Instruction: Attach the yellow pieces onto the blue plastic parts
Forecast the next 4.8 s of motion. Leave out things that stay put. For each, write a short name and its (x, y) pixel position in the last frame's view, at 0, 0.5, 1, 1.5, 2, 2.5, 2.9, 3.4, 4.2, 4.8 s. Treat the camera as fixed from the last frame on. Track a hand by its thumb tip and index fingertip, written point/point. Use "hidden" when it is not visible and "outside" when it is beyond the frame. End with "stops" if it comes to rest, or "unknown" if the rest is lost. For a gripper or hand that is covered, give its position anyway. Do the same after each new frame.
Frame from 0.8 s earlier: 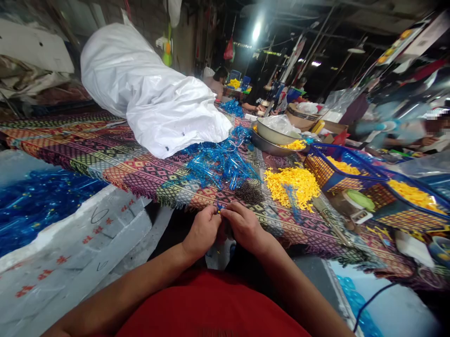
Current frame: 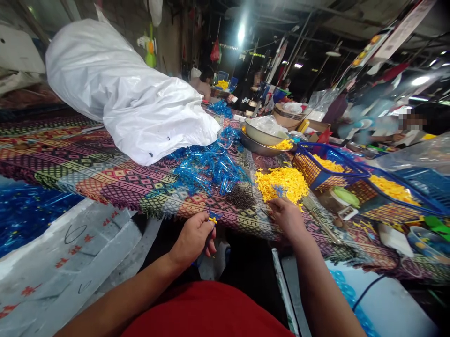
translucent blue plastic part: (212, 217) (213, 217) (212, 218) (214, 220) (216, 220) (217, 221) (221, 224) (218, 226) (216, 225) (219, 228)
small yellow plastic piece: (212, 221) (213, 221) (212, 222) (214, 224) (216, 224) (217, 225) (221, 229) (216, 229) (215, 229) (218, 234)
left hand: (214, 224)/(213, 230) (216, 224)/(214, 231) (214, 226)/(213, 233) (216, 227)/(215, 235) (217, 228)/(217, 236) (219, 228)/(218, 236) (219, 232)/(219, 239) (218, 233)/(219, 237) (215, 231)/(218, 236) (216, 237)/(217, 244)
right hand: (272, 204)/(269, 207) (258, 206)/(258, 210) (255, 212)/(256, 216) (255, 212)/(253, 215) (257, 212)/(257, 216) (257, 215)/(254, 218) (236, 232)/(235, 230) (230, 235)/(227, 239) (221, 241)/(222, 242) (224, 234)/(224, 238)

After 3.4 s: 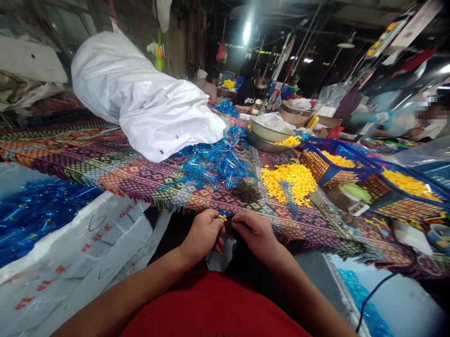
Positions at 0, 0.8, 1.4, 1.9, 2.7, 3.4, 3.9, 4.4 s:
translucent blue plastic part: (224, 214) (222, 213) (225, 216) (227, 221) (228, 224) (228, 222) (229, 212) (230, 213)
small yellow plastic piece: (222, 217) (221, 217) (224, 222) (226, 226) (227, 231) (228, 228) (228, 217) (228, 218)
left hand: (223, 221)/(225, 225) (221, 219)/(224, 224) (222, 224)/(223, 231) (227, 230)/(226, 235) (227, 235)/(227, 238) (229, 229)/(227, 236) (228, 220)/(230, 226) (229, 222)/(231, 226)
right hand: (235, 223)/(232, 226) (226, 227)/(227, 229) (230, 221)/(229, 225) (232, 224)/(229, 225) (237, 231)/(230, 233) (237, 224)/(230, 226) stops

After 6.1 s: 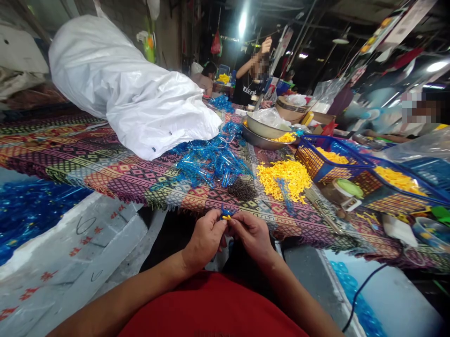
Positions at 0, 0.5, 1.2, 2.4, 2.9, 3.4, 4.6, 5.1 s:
translucent blue plastic part: (226, 213) (223, 213) (221, 213) (224, 216) (225, 218) (225, 218) (225, 223) (227, 225)
small yellow plastic piece: (226, 218) (223, 218) (222, 218) (225, 221) (225, 223) (225, 223) (226, 228) (229, 230)
left hand: (227, 221)/(229, 225) (224, 220)/(225, 227) (221, 221)/(224, 226) (222, 230)/(228, 219) (225, 228)/(229, 222) (226, 227)/(227, 230) (227, 231)/(224, 235) (229, 226)/(225, 236)

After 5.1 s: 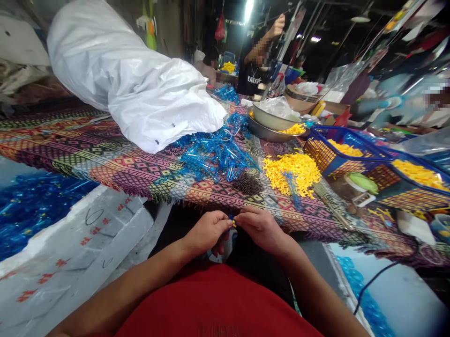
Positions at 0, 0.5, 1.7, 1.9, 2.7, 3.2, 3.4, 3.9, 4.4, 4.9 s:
translucent blue plastic part: (231, 219) (230, 213) (232, 209) stops
small yellow plastic piece: (233, 224) (232, 219) (232, 214) stops
left hand: (234, 220)/(230, 230) (231, 217)/(230, 225) (233, 215)/(236, 219) (233, 215)/(235, 219) (233, 215)/(236, 219) (232, 214)/(237, 219) (232, 214)/(236, 218) (230, 216)/(233, 219) (231, 215)/(234, 214) (232, 216)/(236, 213)

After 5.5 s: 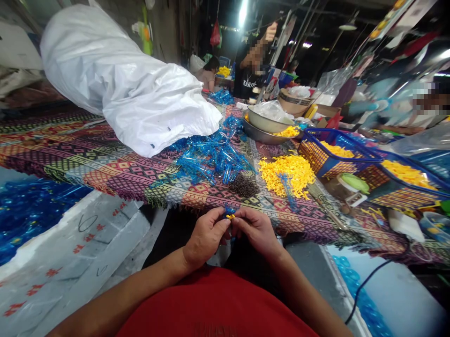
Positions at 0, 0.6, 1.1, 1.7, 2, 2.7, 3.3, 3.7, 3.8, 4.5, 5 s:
translucent blue plastic part: (230, 212) (226, 211) (226, 212) (228, 211) (225, 210) (218, 209) (216, 211) (219, 212) (221, 214) (228, 215) (226, 216)
small yellow plastic piece: (231, 217) (227, 216) (226, 216) (228, 215) (225, 215) hidden hidden (219, 217) (220, 218) (227, 219) (225, 221)
left hand: (229, 220)/(233, 219) (227, 218)/(228, 224) (228, 219)/(230, 225) (230, 221)/(235, 218) (227, 220)/(230, 218) (219, 215)/(220, 220) (221, 220)/(221, 222) (222, 219)/(222, 225) (223, 219)/(222, 226) (228, 220)/(228, 227) (224, 223)/(226, 227)
right hand: (233, 219)/(234, 225) (234, 221)/(229, 220) (234, 223)/(227, 219) (235, 219)/(227, 220) (233, 222)/(224, 219) (221, 219)/(218, 222) (225, 222)/(217, 219) (230, 220)/(221, 218) (244, 212)/(236, 210) (249, 216)/(246, 219) (234, 222)/(235, 229)

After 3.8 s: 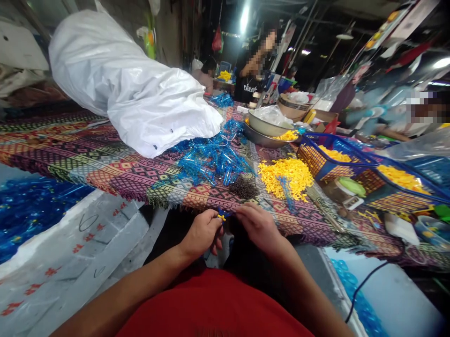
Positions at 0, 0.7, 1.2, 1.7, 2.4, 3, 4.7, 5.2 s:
translucent blue plastic part: (222, 214) (230, 215) (228, 216) (219, 211) (216, 233) (210, 226) (216, 219) (215, 221)
small yellow plastic piece: (221, 218) (228, 219) (226, 221) (218, 215) (216, 212) (214, 209) (219, 210) (219, 212)
translucent blue plastic part: (285, 191) (285, 191) (285, 191) (285, 191) (285, 191) (282, 181) (226, 213) (228, 215)
left hand: (224, 219)/(223, 226) (230, 220)/(229, 227) (226, 223)/(227, 227) (220, 217)/(220, 224) (224, 217)/(225, 222) (214, 211)/(217, 212) (221, 217)/(225, 206) (221, 219)/(225, 208)
right hand: (245, 213)/(237, 211) (250, 217)/(247, 219) (235, 222)/(236, 229) (266, 202)/(265, 205) (230, 222)/(223, 224) (274, 192)/(272, 190) (233, 212)/(223, 210) (233, 220)/(228, 207)

